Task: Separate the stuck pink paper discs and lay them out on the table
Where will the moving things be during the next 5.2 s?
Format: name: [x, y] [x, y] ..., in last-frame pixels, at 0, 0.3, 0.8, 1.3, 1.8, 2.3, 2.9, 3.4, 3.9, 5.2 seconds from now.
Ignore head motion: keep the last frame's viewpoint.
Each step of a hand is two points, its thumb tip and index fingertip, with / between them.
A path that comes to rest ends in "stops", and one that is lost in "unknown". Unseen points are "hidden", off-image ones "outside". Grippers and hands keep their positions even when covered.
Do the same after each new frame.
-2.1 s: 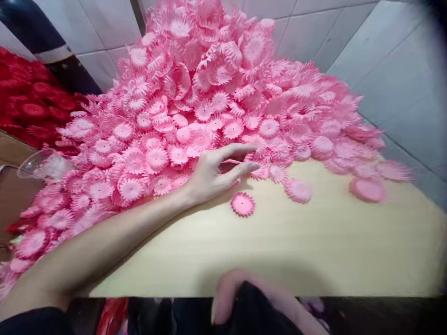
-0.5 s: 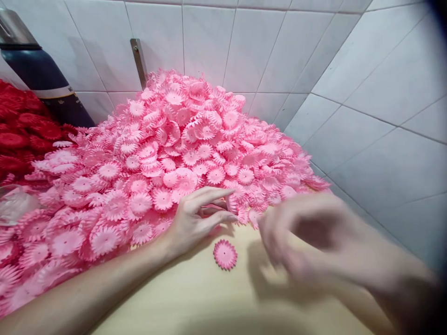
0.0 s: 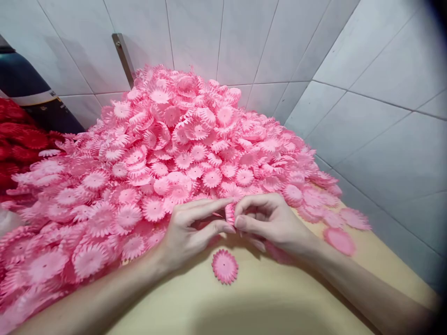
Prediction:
pink paper disc stack: [230, 214] [231, 214] [235, 216] [232, 217] [233, 220] [232, 219] [226, 215] [245, 269] stops
pink paper disc: hidden hidden hidden hidden hidden hidden [251, 183] [237, 206] [236, 211] [238, 212]
left hand: [233, 227]/[239, 203] [234, 230]/[236, 201] [228, 218]/[231, 198] [235, 230]/[240, 204] [235, 234]/[240, 207] [233, 233]/[241, 209] [224, 230]/[230, 200] [235, 236]/[234, 220] [231, 226]/[232, 210] [225, 222]/[231, 212]
right hand: [230, 229]/[235, 227] [234, 223]/[237, 225] [240, 206]/[243, 213] [234, 230]/[240, 221] [240, 218]/[245, 220] [235, 216]/[238, 225] [248, 196]/[254, 196] [241, 210]/[242, 209] [234, 211]/[233, 198] [232, 219]/[230, 206]

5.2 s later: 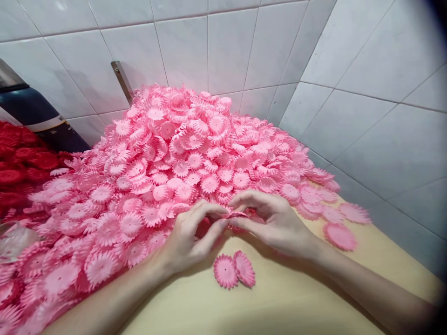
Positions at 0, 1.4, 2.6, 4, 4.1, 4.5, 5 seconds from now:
pink paper disc: [235, 215] [236, 213] [229, 208] [231, 207] [232, 207] [227, 211] [228, 211]
left hand: [224, 225]/[229, 215] [222, 224]/[230, 215] [223, 221]/[233, 211] [225, 224]/[235, 216] [226, 225]/[233, 216] [217, 217]/[218, 205] [225, 225]/[221, 207]
right hand: [230, 221]/[228, 209] [233, 218]/[244, 214] [230, 220]/[233, 207] [229, 223]/[243, 212] [229, 223]/[242, 213] [230, 224]/[239, 216] [227, 223]/[233, 217]

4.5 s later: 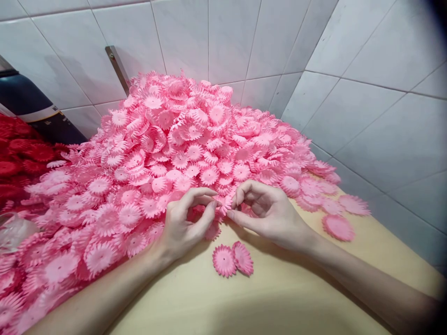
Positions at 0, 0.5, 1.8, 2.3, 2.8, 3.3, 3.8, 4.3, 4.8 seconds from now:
pink paper disc: [226, 202] [227, 202] [226, 203] [228, 207] [237, 205] [243, 189] [211, 190] [201, 182] [202, 177]
left hand: [216, 209]/[217, 196] [224, 216]/[220, 198] [217, 211]/[211, 204] [217, 212]/[208, 209] [203, 195]/[191, 198] [199, 195]/[206, 193] [206, 194]/[207, 189] [201, 190]/[204, 185] [203, 191]/[202, 186]
right hand: [229, 215]/[238, 208] [226, 214]/[232, 208] [225, 218]/[226, 219] [228, 218]/[234, 221] [246, 209]/[251, 214] [243, 202]/[270, 186] [213, 204]/[221, 188] [206, 194]/[201, 186] [205, 195]/[203, 172]

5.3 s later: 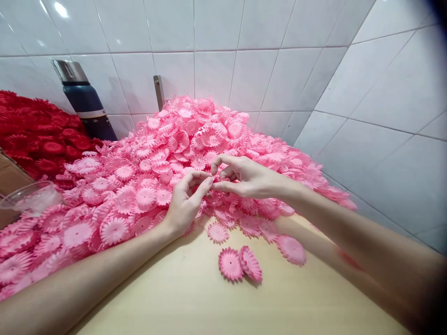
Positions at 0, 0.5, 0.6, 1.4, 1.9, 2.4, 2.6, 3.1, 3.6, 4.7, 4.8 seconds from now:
pink paper disc: [215, 180] [213, 179] [213, 179] [216, 179] [218, 178] [214, 177] [214, 180] [214, 181] [219, 188] stops
left hand: [213, 180]/[213, 180] [220, 190]/[222, 189] [222, 191]/[224, 190] [220, 189]/[214, 184] [218, 190]/[214, 183] [221, 191]/[222, 190] [220, 194]/[220, 197] [218, 189]/[216, 195] [223, 191]/[221, 198] [218, 187]/[217, 190] [216, 186]/[215, 188]
right hand: [214, 188]/[215, 179] [211, 187]/[222, 179] [212, 188]/[219, 179] [221, 195]/[210, 181] [219, 187]/[219, 175] [211, 187]/[220, 178] [211, 189]/[215, 183] [217, 191]/[214, 180] [224, 198]/[221, 184] stops

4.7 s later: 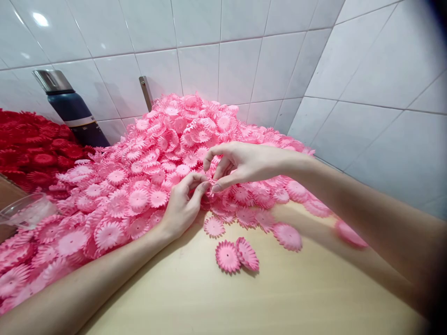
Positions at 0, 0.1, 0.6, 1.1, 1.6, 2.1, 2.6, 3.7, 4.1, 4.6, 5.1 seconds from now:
pink paper disc: [210, 186] [209, 186] [229, 152] [211, 172] [210, 176] [208, 175] [211, 176] [212, 177] [212, 176] [211, 173] [208, 173]
left hand: [209, 183]/[210, 186] [207, 182]/[207, 185] [194, 173]/[194, 178] [210, 183]/[204, 178] [220, 191]/[213, 187] [213, 188]/[212, 184] [214, 187]/[214, 187] [216, 192]/[213, 186] [215, 189]/[211, 185] [214, 188]/[208, 180] [218, 191]/[213, 186]
right hand: [217, 194]/[206, 175] [216, 191]/[205, 172] [230, 157]/[229, 151] [219, 178]/[218, 166] [218, 187]/[212, 175] [210, 185]/[216, 176] [214, 185]/[215, 172] [221, 188]/[226, 174] [222, 189]/[232, 172] [213, 184]/[219, 171] [213, 185]/[220, 172]

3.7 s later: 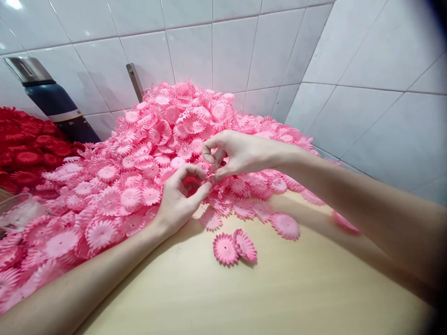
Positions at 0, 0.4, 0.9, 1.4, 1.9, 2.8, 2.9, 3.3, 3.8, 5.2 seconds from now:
pink paper disc stack: [245, 245] [245, 245] [245, 245] [245, 245] [245, 245] [245, 245] [245, 245] [238, 214] [212, 172] [212, 176]
left hand: [211, 185]/[207, 179] [210, 181]/[205, 177] [209, 181]/[203, 173] [213, 183]/[208, 179] [212, 181]/[209, 184] [196, 167]/[193, 163] [197, 168]/[193, 164] [199, 169]/[194, 165] [217, 186]/[209, 166] [213, 186]/[211, 168]
right hand: [216, 180]/[220, 165] [218, 181]/[226, 163] [208, 176]/[213, 162] [207, 177]/[214, 163] [196, 183]/[214, 166] [216, 189]/[214, 172] [237, 224]/[229, 208] [240, 201]/[244, 202] [214, 169]/[214, 171] [209, 178]/[226, 179]

